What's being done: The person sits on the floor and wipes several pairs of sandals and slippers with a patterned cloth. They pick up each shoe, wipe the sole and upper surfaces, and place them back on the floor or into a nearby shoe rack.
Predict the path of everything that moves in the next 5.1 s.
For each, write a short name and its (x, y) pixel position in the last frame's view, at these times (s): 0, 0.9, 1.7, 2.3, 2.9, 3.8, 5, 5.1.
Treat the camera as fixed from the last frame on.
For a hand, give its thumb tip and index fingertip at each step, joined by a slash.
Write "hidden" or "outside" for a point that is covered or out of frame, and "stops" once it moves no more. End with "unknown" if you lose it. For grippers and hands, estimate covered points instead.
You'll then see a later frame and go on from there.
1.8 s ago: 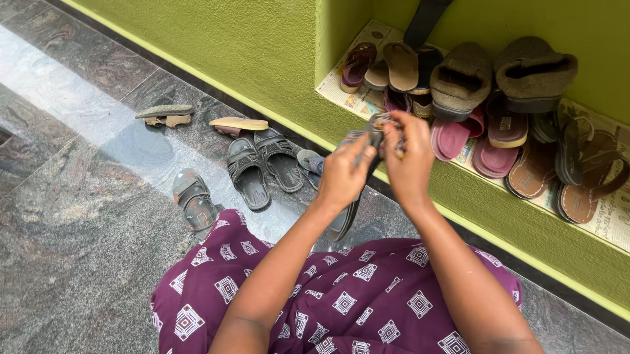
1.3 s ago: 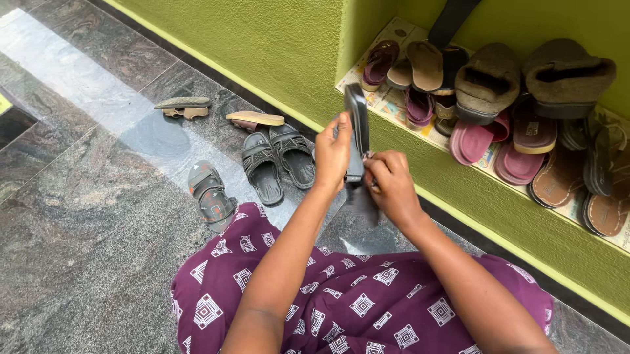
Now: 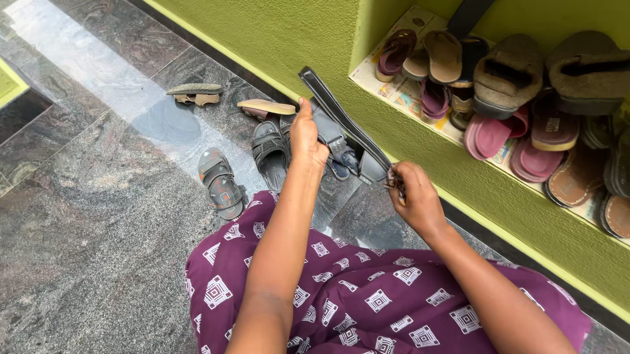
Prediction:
grey sandal with orange markings: (345, 130) (344, 126) (372, 161) (355, 141) (348, 141) (356, 153) (357, 151) (368, 156)
patterned cloth: (395, 182) (395, 151) (406, 147) (376, 171) (380, 152) (362, 142) (384, 136) (390, 127)
left hand: (303, 96)/(319, 94) (386, 136)/(357, 127) (390, 144)/(375, 137) (332, 119)/(350, 118) (324, 122)/(338, 118) (350, 141)/(360, 139) (351, 132)/(365, 132) (358, 137)/(373, 136)
right hand: (390, 188)/(396, 167) (399, 149)/(399, 137) (419, 129)/(404, 132) (376, 176)/(377, 165) (378, 163)/(377, 151) (366, 160)/(365, 150) (384, 148)/(384, 139) (390, 143)/(392, 130)

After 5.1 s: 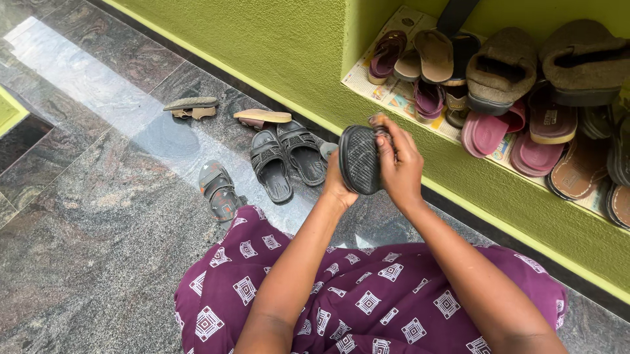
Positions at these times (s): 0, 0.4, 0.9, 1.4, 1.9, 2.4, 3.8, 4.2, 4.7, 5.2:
grey sandal with orange markings: (361, 159) (346, 149) (353, 152) (349, 155) (343, 143) (374, 115) (363, 172) (371, 168) (370, 172) (373, 166)
patterned cloth: (380, 130) (380, 144) (385, 149) (396, 144) (414, 146) (407, 182) (368, 129) (390, 119) (380, 123) (422, 120)
left hand: (350, 141)/(365, 139) (331, 140)/(343, 133) (335, 143)/(346, 134) (338, 143)/(350, 137) (313, 140)/(327, 132) (366, 135)/(327, 94) (351, 164)/(353, 134) (359, 164)/(360, 134) (356, 162)/(356, 134) (353, 166)/(356, 136)
right hand: (381, 146)/(382, 133) (385, 156)/(385, 146) (392, 153)/(392, 148) (399, 147)/(397, 140) (408, 145)/(413, 139) (402, 165)/(394, 174) (374, 149)/(368, 125) (387, 129)/(393, 111) (381, 141)/(376, 122) (421, 118)/(428, 109)

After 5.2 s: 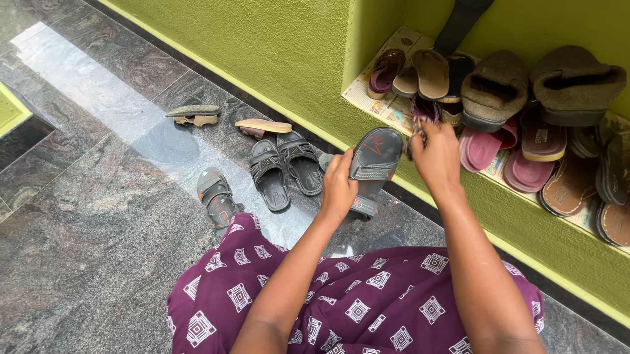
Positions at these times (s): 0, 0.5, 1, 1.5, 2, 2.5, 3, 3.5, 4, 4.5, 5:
grey sandal with orange markings: (368, 177) (365, 172) (358, 175) (357, 176) (363, 174) (360, 175) (371, 178) (364, 175) (361, 182) (350, 172) (351, 179)
patterned cloth: (416, 134) (370, 149) (383, 146) (419, 129) (399, 151) (407, 150) (412, 129) (410, 137) (363, 175) (340, 212) (352, 185)
left hand: (349, 176)/(353, 148) (358, 167)/(357, 150) (358, 179)/(358, 152) (355, 176)/(355, 151) (344, 157)/(339, 138) (341, 159)/(326, 126) (349, 166)/(342, 127) (345, 162)/(322, 123) (355, 165)/(333, 124) (332, 148)/(316, 114) (341, 160)/(330, 125)
right hand: (415, 132)/(422, 123) (373, 159)/(373, 138) (390, 161)/(378, 144) (426, 132)/(423, 117) (397, 162)/(392, 139) (406, 158)/(399, 137) (414, 142)/(415, 119) (410, 150)/(419, 134) (363, 193)/(353, 173) (354, 214)/(346, 212) (356, 194)/(349, 169)

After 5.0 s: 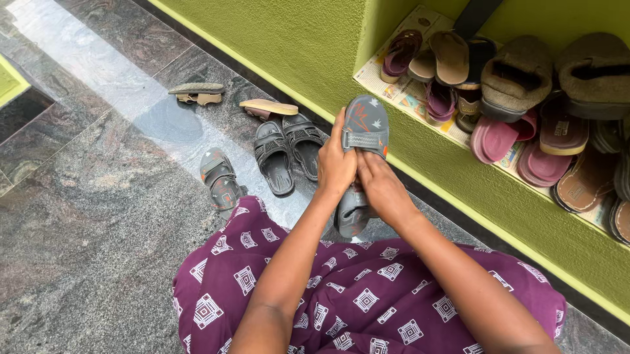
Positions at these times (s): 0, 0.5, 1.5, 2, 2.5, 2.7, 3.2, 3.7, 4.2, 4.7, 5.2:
grey sandal with orange markings: (360, 163) (355, 149) (372, 155) (369, 160) (375, 165) (376, 162) (368, 156) (354, 156) (362, 167) (363, 164) (356, 141)
patterned cloth: (361, 169) (354, 188) (354, 153) (382, 150) (390, 139) (438, 113) (421, 130) (384, 159) (384, 169) (388, 169) (423, 136)
left hand: (350, 143)/(341, 105) (338, 146)/(330, 100) (366, 144)/(364, 125) (369, 153)/(373, 134) (374, 156)/(379, 138) (373, 152)/(375, 136) (360, 138)/(358, 121) (336, 132)/(336, 121) (350, 137)/(354, 132) (343, 131)/(347, 126) (328, 129)/(377, 128)
right hand: (364, 179)/(359, 152) (362, 185)/(361, 183) (366, 160)/(369, 141) (382, 157)/(387, 144) (393, 143)/(395, 130) (436, 114)/(443, 104) (434, 130)/(439, 120) (393, 167)/(394, 158) (373, 178)/(378, 169) (390, 166)/(387, 141) (415, 138)/(432, 133)

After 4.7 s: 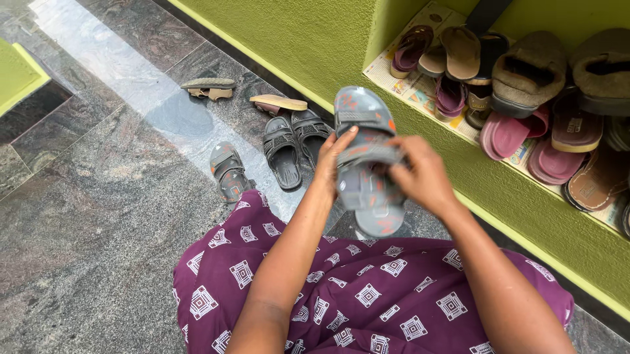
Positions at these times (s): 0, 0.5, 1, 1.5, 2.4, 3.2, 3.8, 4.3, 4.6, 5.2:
grey sandal with orange markings: (369, 161) (362, 137) (381, 139) (354, 134) (368, 119) (352, 120) (352, 130) (347, 134) (368, 142) (346, 124)
patterned cloth: (394, 165) (429, 133) (378, 133) (381, 134) (385, 136) (365, 153) (356, 160) (363, 186) (389, 183) (367, 158)
left hand: (349, 128)/(355, 123) (335, 125)/(384, 125) (356, 133)/(388, 136) (325, 120)/(362, 121) (371, 126)/(345, 103) (347, 119)/(344, 104) (343, 124)/(334, 109) (310, 118)/(342, 116) (332, 120)/(369, 121) (323, 114)/(361, 116)
right hand: (396, 163)/(393, 137) (421, 134)/(438, 129) (386, 143)/(382, 121) (375, 181)/(367, 164) (388, 141)/(391, 122) (369, 150)/(366, 131) (359, 154)/(356, 132) (364, 192)/(353, 180) (387, 188)/(382, 173) (374, 179)/(362, 160)

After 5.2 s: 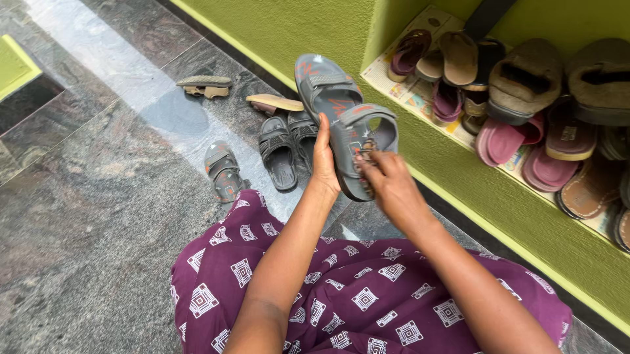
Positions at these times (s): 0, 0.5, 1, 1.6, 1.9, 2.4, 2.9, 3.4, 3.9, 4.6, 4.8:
grey sandal with orange markings: (345, 126) (356, 130) (344, 127) (361, 135) (346, 133) (346, 120) (359, 129) (389, 173) (396, 169) (361, 147) (359, 143)
patterned cloth: (365, 160) (375, 182) (399, 182) (430, 157) (379, 161) (397, 162) (408, 152) (412, 159) (429, 142) (405, 146) (403, 148)
left hand: (322, 116)/(360, 119) (336, 120)/(366, 123) (324, 114)/(353, 115) (372, 138)/(352, 116) (366, 136)/(346, 116) (369, 131)/(338, 101) (377, 137)/(332, 115) (387, 151)/(384, 149) (407, 161)/(395, 159) (388, 145)/(381, 135) (388, 146)/(381, 135)
right hand: (372, 182)/(360, 162) (362, 200)/(368, 166) (380, 194)/(395, 173) (425, 143)/(438, 134) (370, 174)/(392, 145) (384, 173)/(400, 144) (397, 146)/(411, 131) (415, 167)/(410, 143) (433, 158)/(426, 116) (402, 150)/(411, 130) (410, 154)/(409, 125)

